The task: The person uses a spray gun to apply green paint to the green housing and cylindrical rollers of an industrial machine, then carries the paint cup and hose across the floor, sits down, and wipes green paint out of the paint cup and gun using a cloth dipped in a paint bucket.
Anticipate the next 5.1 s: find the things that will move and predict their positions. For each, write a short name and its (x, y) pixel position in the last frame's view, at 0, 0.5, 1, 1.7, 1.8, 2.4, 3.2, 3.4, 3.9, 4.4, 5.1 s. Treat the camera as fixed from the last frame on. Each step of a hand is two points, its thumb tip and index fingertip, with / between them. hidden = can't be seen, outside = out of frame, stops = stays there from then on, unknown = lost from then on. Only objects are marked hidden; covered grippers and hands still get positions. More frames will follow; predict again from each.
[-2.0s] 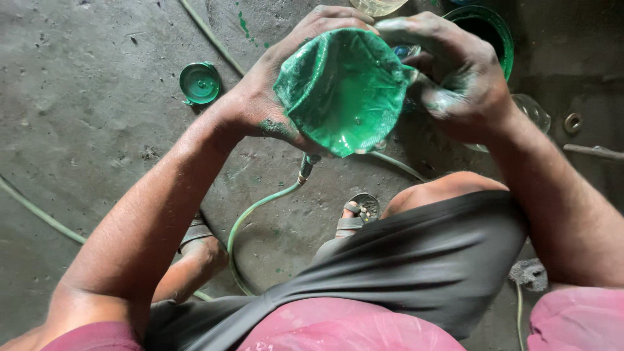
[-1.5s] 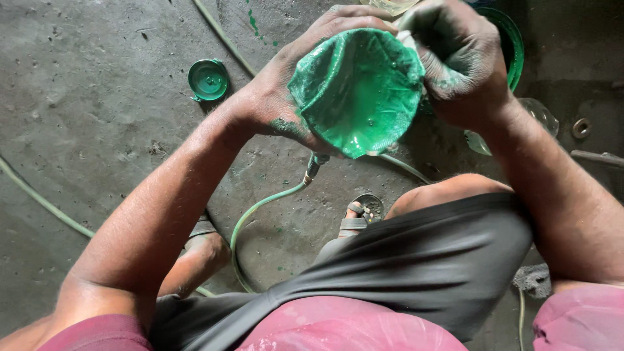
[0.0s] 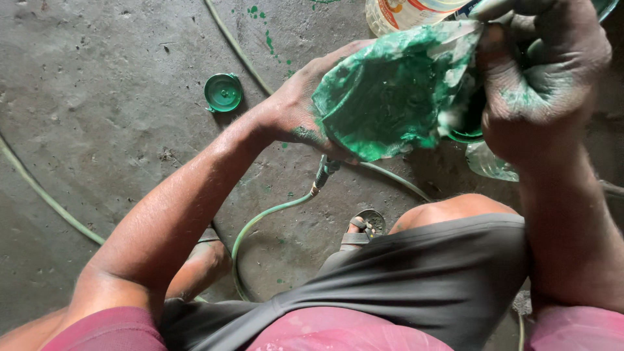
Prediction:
spray gun with green paint cup: (365, 109) (375, 85) (375, 87) (364, 64) (366, 58) (380, 48) (349, 69) (347, 71) (343, 77) (339, 80) (334, 96)
green paint-soaked straining cloth: (392, 92) (352, 102) (351, 110) (343, 86) (344, 78) (361, 68) (325, 93) (324, 94) (317, 101) (322, 102) (310, 95)
left hand: (353, 159)/(383, 56) (349, 149)/(378, 40) (352, 151)/(377, 45) (341, 125)/(353, 30) (339, 119)/(349, 34) (339, 116)/(354, 35) (329, 127)/(331, 25) (331, 126)/(327, 18) (317, 156)/(287, 57) (317, 132)/(281, 52) (302, 104)/outside
right hand: (488, 41)/(490, 32) (378, 175)/(362, 164) (349, 214)/(344, 188) (395, 116)/(408, 69) (392, 124)/(404, 86) (370, 108)/(397, 71) (347, 103)/(335, 88) (338, 105)/(327, 86) (330, 129)/(325, 81) (336, 108)/(322, 58) (315, 132)/(321, 67)

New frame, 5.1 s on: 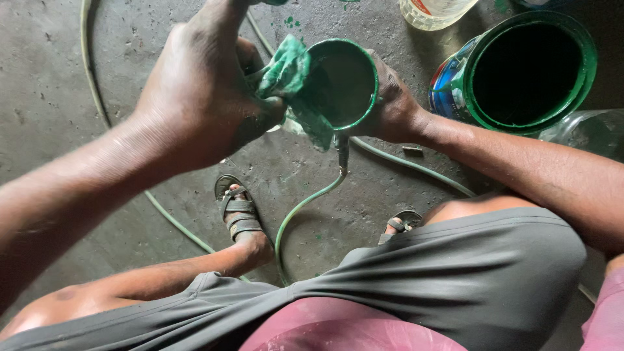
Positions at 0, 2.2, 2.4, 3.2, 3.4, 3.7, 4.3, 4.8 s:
spray gun with green paint cup: (339, 90) (323, 101) (337, 103) (228, 81) (206, 94) (191, 91) (181, 103) (177, 95)
green paint-soaked straining cloth: (294, 90) hidden hidden outside stops
right hand: (325, 126)/(321, 63) (340, 135)/(349, 55) (353, 136)/(355, 62) (256, 119)/(225, 39) (235, 126)/(194, 44) (223, 125)/(178, 48) (215, 132)/(156, 57) (243, 91)/(190, 36)

